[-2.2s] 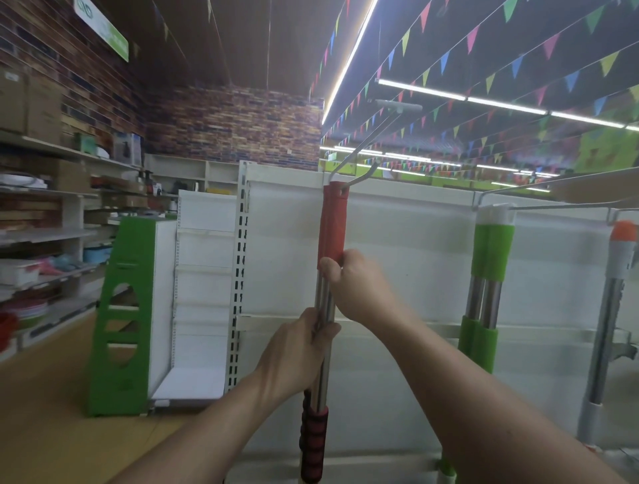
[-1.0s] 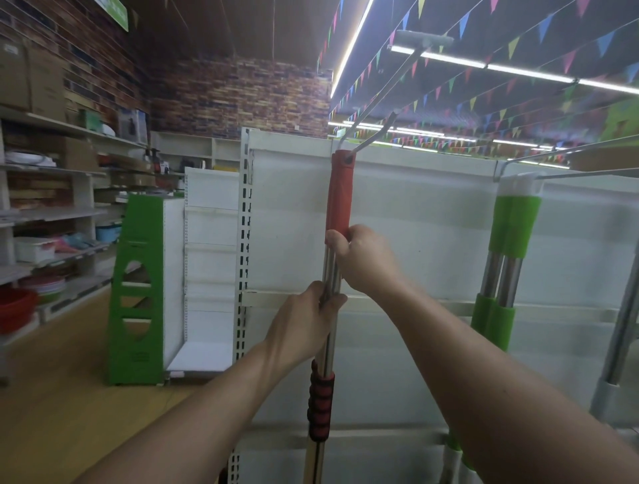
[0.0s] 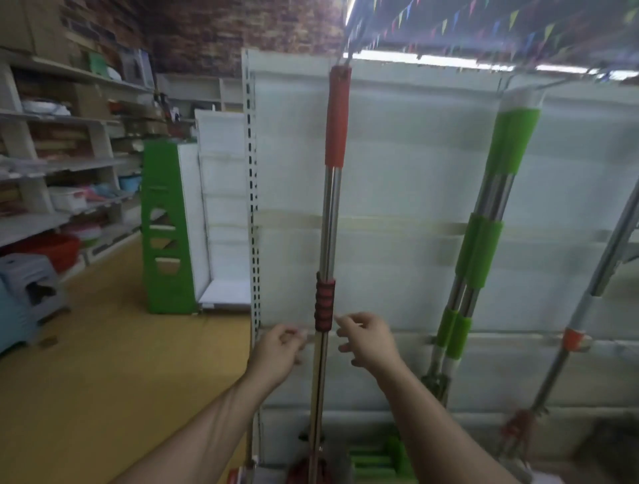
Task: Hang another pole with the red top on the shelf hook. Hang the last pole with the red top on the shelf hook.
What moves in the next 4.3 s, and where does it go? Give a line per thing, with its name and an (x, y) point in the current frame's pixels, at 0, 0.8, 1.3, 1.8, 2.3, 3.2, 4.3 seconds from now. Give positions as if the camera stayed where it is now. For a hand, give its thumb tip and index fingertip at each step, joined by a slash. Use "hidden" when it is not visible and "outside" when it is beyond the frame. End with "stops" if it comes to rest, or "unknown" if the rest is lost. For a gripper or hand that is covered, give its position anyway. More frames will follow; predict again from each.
red-topped mop with plain black grip: hidden (253, 376) (253, 376) (253, 376) (253, 376) (269, 358) (257, 361)
left hand: (304, 329)/(304, 333) (234, 439)/(233, 445) (111, 413)/(112, 422) (94, 374)/(92, 379) (180, 324)/(183, 327) (256, 310)/(262, 301) (244, 320)/(247, 320)
right hand: (336, 313)/(337, 325) (279, 439)/(281, 448) (183, 417)/(183, 422) (169, 383)/(176, 384) (217, 342)/(223, 345) (239, 309)/(251, 315) (231, 289)/(248, 293)

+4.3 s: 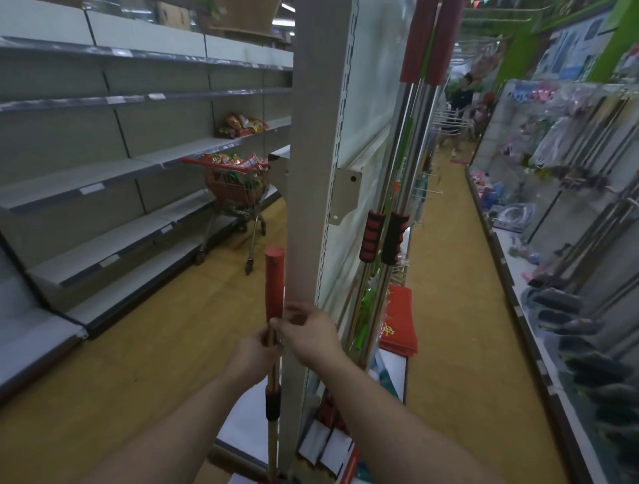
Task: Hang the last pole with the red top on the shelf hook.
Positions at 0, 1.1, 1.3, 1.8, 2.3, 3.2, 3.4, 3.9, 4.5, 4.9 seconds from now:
red-topped mop with plain black grip: (273, 374) (273, 411) (282, 419) (378, 437) (539, 437) (541, 307) (529, 293) (490, 270) (480, 257) (490, 240)
left hand: (282, 340)/(284, 337) (281, 412)/(272, 424) (297, 422)/(285, 435) (449, 481)/outside outside outside/(617, 310) (618, 276)/(597, 283) (579, 246)/(562, 255) (574, 231)/(567, 242) (628, 210)/(585, 227)
right hand: (272, 317)/(283, 304) (255, 376)/(262, 365) (276, 382)/(281, 369) (488, 419)/(482, 411) outside outside/(630, 234) (636, 228)/(625, 224) (584, 204)/(575, 204) (620, 184)/(588, 184) outside/(622, 164)

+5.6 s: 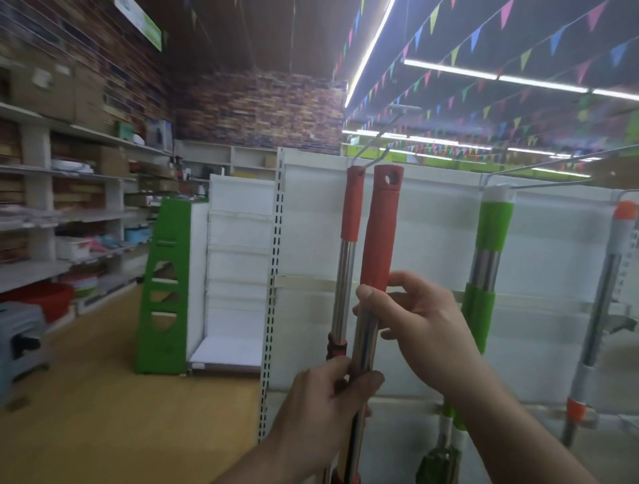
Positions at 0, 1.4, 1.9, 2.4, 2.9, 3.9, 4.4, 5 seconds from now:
red-topped mop with plain black grip: (364, 344) (378, 301) (368, 302) (366, 302) (362, 297) (355, 289) (353, 288) (348, 284)
left hand: (377, 370)/(371, 376) (391, 319)/(377, 339) (378, 314)/(369, 324) (375, 310)/(371, 311) (371, 304)/(368, 306) (364, 292)/(361, 302) (362, 287)/(356, 303) (358, 284)/(343, 300)
right hand: (360, 287)/(363, 286) (371, 241)/(373, 247) (364, 242)/(362, 242) (359, 242)/(357, 243) (357, 240)/(355, 242) (352, 236)/(350, 239) (351, 233)/(353, 249) (348, 231)/(356, 251)

